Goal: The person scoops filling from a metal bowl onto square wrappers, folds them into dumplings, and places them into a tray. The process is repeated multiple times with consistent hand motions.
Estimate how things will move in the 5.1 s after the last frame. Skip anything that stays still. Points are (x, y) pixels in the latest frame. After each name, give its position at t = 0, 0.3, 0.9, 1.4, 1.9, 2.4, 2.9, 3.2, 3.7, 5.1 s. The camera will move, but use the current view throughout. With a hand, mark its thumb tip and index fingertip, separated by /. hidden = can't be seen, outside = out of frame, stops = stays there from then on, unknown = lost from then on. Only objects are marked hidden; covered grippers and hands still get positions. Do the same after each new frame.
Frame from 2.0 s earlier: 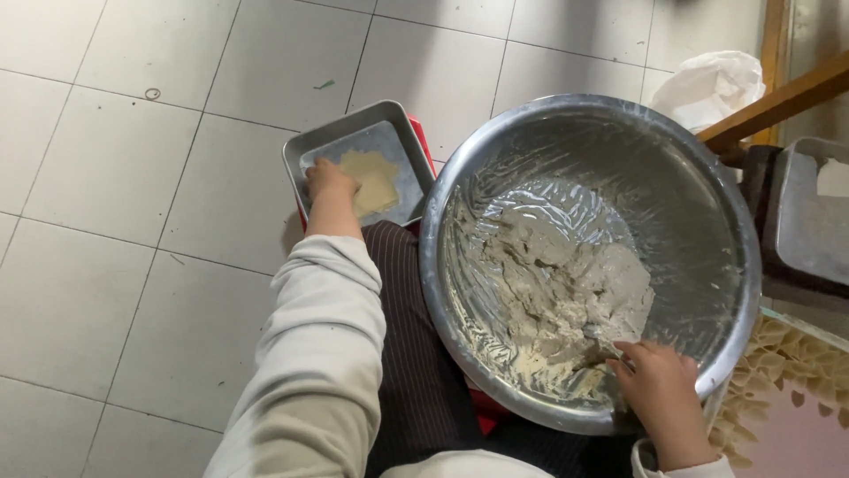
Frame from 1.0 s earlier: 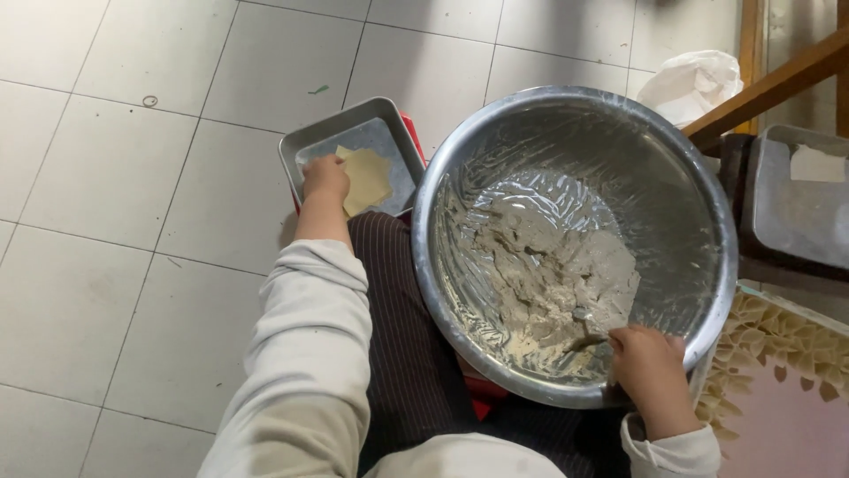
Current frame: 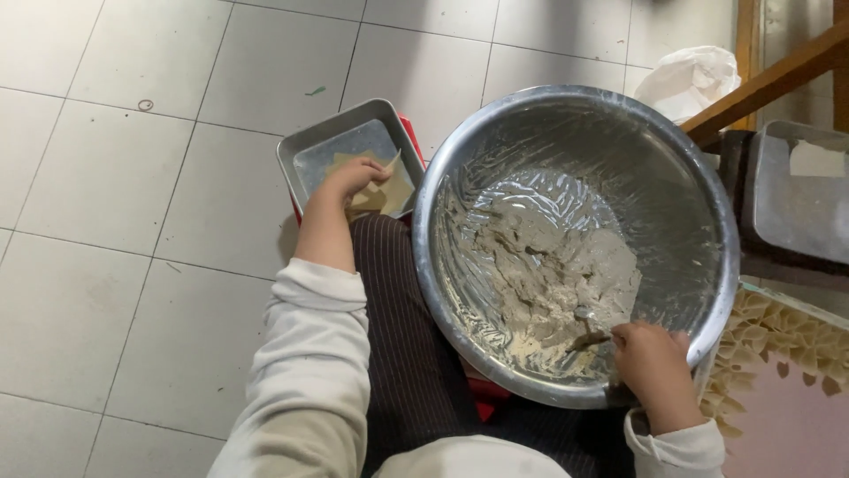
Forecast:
metal spoon: (596, 327) (596, 331) (585, 328) (554, 345) (564, 338) (548, 352) (604, 281) (592, 286) (612, 284) hidden
square yellow dumpling wrapper: (378, 181) (354, 129) (498, 195) (477, 186) (474, 185) (493, 182) (564, 267) (566, 272) (540, 253) (618, 273)
left hand: (389, 176)/(387, 175) (356, 136)/(350, 119) (471, 173)/(488, 163) (453, 178)/(466, 172) (448, 176)/(466, 175) (471, 172)/(489, 175) (560, 222)/(552, 256) (555, 218)/(574, 250) (528, 210)/(549, 230) (568, 243)/(598, 266)
right hand: (629, 347)/(620, 365) (623, 347)/(613, 334) (606, 344)/(595, 340) (582, 362)/(570, 359) (582, 354)/(574, 348) (579, 356)/(564, 347) (631, 317)/(624, 297) (630, 320)/(614, 297) (645, 318)/(626, 297) (638, 302)/(648, 306)

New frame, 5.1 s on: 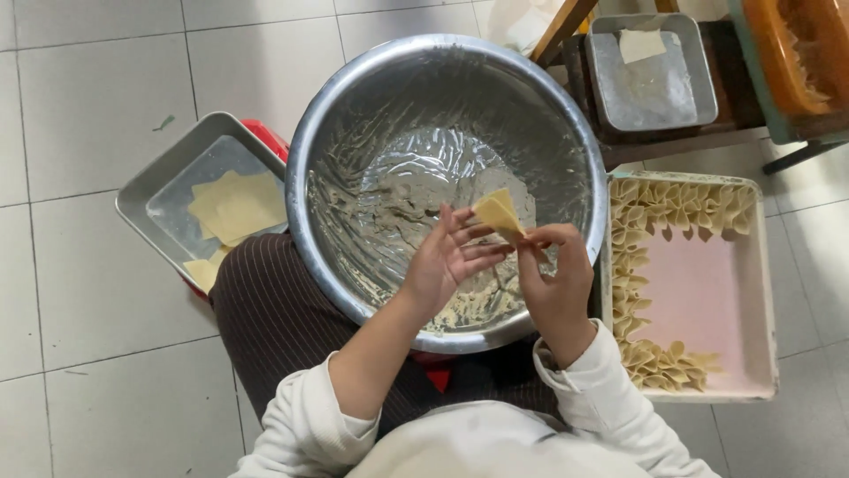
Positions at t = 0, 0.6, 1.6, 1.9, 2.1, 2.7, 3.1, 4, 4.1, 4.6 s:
metal spoon: hidden hidden (499, 266) (499, 266) (499, 266) (499, 266) (499, 266) (501, 256) (503, 257) (480, 285)
square yellow dumpling wrapper: (500, 215) (514, 230) (687, 295) (742, 363) (712, 364) hidden hidden hidden hidden hidden
square yellow dumpling wrapper: (241, 206) (241, 206) (241, 206) (241, 206) (241, 206) (241, 206) (241, 206) (246, 199) (246, 199) (255, 185)
left hand: (442, 205)/(482, 215) (507, 259)/(499, 244) (468, 237)/(486, 230) (446, 217)/(465, 220) (408, 191)/(419, 201) (236, 149)/(235, 147) (231, 206)/(214, 192) (259, 211)/(229, 195) (251, 211)/(225, 206) (254, 184)/(235, 188)
right hand: (522, 237)/(528, 238) (522, 249)/(554, 245) (675, 288)/(685, 272) (746, 370)/(731, 359) (727, 357)/(708, 379) (668, 282)/(665, 290) (490, 279)/(495, 254) (515, 274)/(514, 267) (523, 279)/(518, 274) (495, 290)/(483, 293)

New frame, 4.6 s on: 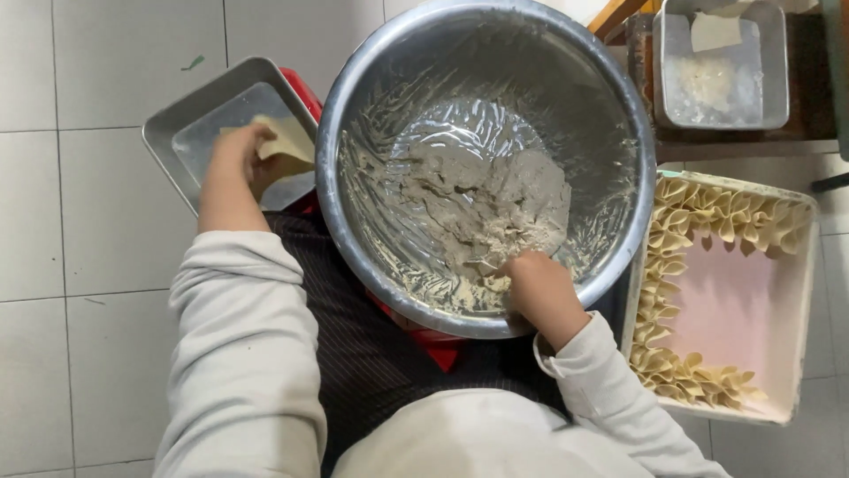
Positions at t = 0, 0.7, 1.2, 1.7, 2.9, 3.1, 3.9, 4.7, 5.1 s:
metal spoon: (501, 272) (513, 273) (507, 281) (539, 229) hidden hidden hidden hidden (576, 259)
square yellow dumpling wrapper: (283, 141) (360, 102) (410, 135) (477, 204) (481, 186) (507, 211) (553, 194) (526, 231) (552, 261)
left hand: (281, 139)/(261, 141) (346, 117)/(355, 99) (398, 120)/(415, 114) (476, 162)/(477, 196) (441, 152)/(481, 152) (482, 182)/(511, 189) (537, 239)/(542, 198) (509, 233)/(503, 224) (521, 270)/(525, 256)
right hand: (516, 280)/(503, 280) (545, 271)/(518, 268) (535, 290)/(515, 291) (565, 263)/(554, 240) (537, 240)/(557, 194) (524, 239)/(523, 231) (554, 225)/(571, 217) (515, 285)/(584, 231) (537, 285)/(513, 277)

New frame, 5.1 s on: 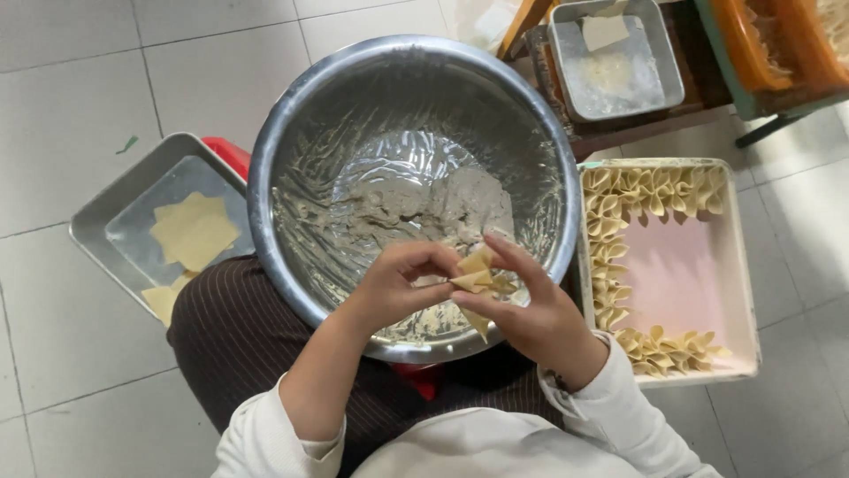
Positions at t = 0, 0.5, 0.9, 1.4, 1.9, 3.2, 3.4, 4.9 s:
metal spoon: (531, 259) (531, 259) (531, 259) (531, 259) (531, 259) (480, 269) (474, 277) (464, 297)
square yellow dumpling wrapper: (478, 281) (614, 291) (763, 327) (717, 346) hidden hidden hidden hidden
square yellow dumpling wrapper: (195, 231) (195, 231) (195, 231) (195, 231) (195, 231) (117, 206) (132, 177) (441, 295)
left hand: (464, 291)/(464, 277) (471, 280)/(489, 266) (443, 257)/(457, 246) (418, 245)/(434, 235) (166, 167)/(152, 161) (64, 209)/(69, 218) (79, 182)/(103, 164) (397, 259)/(430, 271)
right hand: (479, 303)/(453, 301) (586, 307)/(592, 289) (755, 338)/(738, 326) (712, 341)/(696, 363) (679, 291)/(675, 291) (500, 275)/(497, 266) (494, 284)/(488, 281) (500, 311)/(484, 298)

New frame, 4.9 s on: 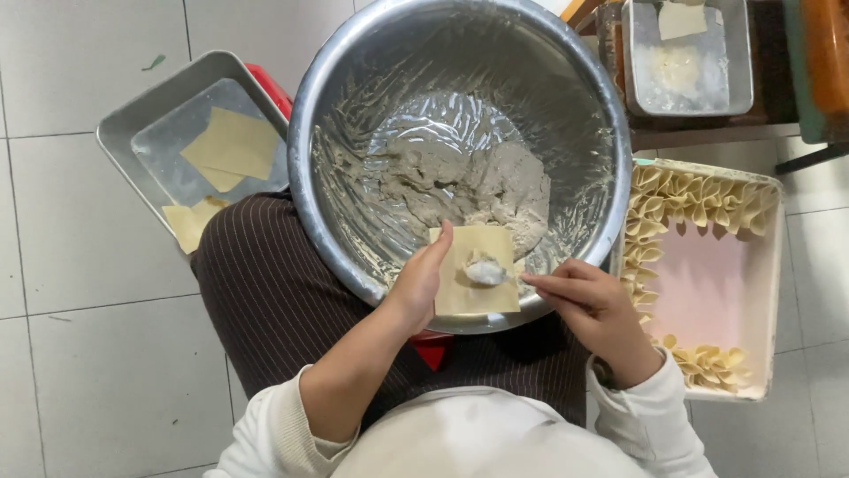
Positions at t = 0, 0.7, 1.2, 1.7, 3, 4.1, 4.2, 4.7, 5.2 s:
metal spoon: (507, 275) (533, 237) (549, 249) stops
square yellow dumpling wrapper: (475, 270) (458, 248) (484, 266) (524, 253) (569, 288) (780, 367) (771, 361) (784, 358) (784, 358)
left hand: (440, 225)/(467, 244) (421, 211)/(454, 217) (461, 237)/(482, 242) (467, 236)/(497, 233) (508, 277)/(525, 270) (507, 282)/(518, 287) (508, 280)/(520, 286) (494, 264)/(507, 263) (423, 197)/(428, 182)
right hand: (539, 295)/(527, 280) (551, 261)/(544, 252) (505, 285)/(502, 285) (539, 278)/(548, 271) (523, 296)/(506, 290) (738, 372)/(727, 364) (729, 363)/(729, 360) (763, 395)/(745, 381) (780, 354)/(824, 375)

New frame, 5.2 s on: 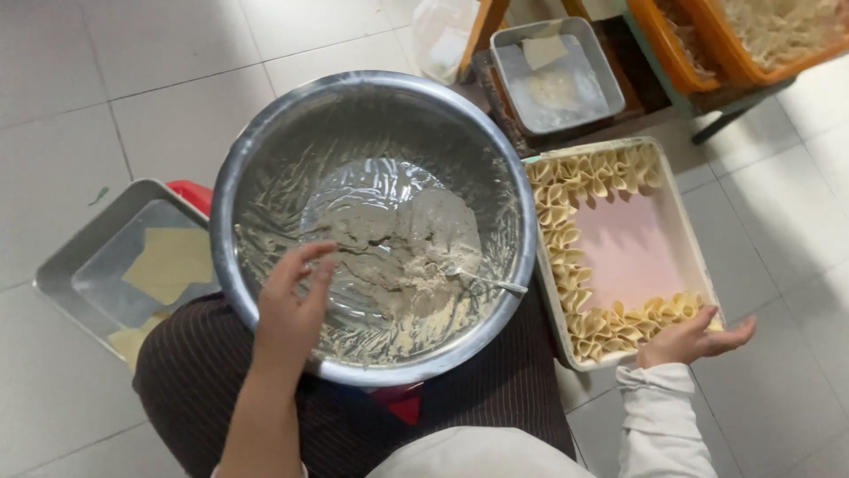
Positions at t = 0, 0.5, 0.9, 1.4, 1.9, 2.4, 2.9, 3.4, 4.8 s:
metal spoon: (490, 280) (452, 260) (462, 263) (464, 267) (463, 276) (434, 295) (430, 310) (426, 321) (417, 282)
square yellow dumpling wrapper: (175, 259) (175, 259) (157, 257) (154, 255) (43, 247) (231, 219) (245, 244) (304, 255) (372, 277)
pink rectangular dumpling tray: (621, 252) (594, 250) stops
left hand: (330, 263)/(334, 248) (175, 247)/(160, 238) (201, 262)/(167, 258) (180, 262)/(183, 262) (65, 259)/(67, 268) (261, 216)/(254, 203) (275, 216)/(278, 203) (305, 226)/(324, 225) (351, 244)/(375, 270)
right hand: (714, 311)/(757, 320) (447, 270)/(443, 256) (457, 275)/(455, 259) (472, 286)/(465, 269) (474, 282)/(475, 288) (449, 306)/(446, 309) (434, 311)/(433, 309) (436, 325)/(432, 322) (445, 280)/(430, 273)

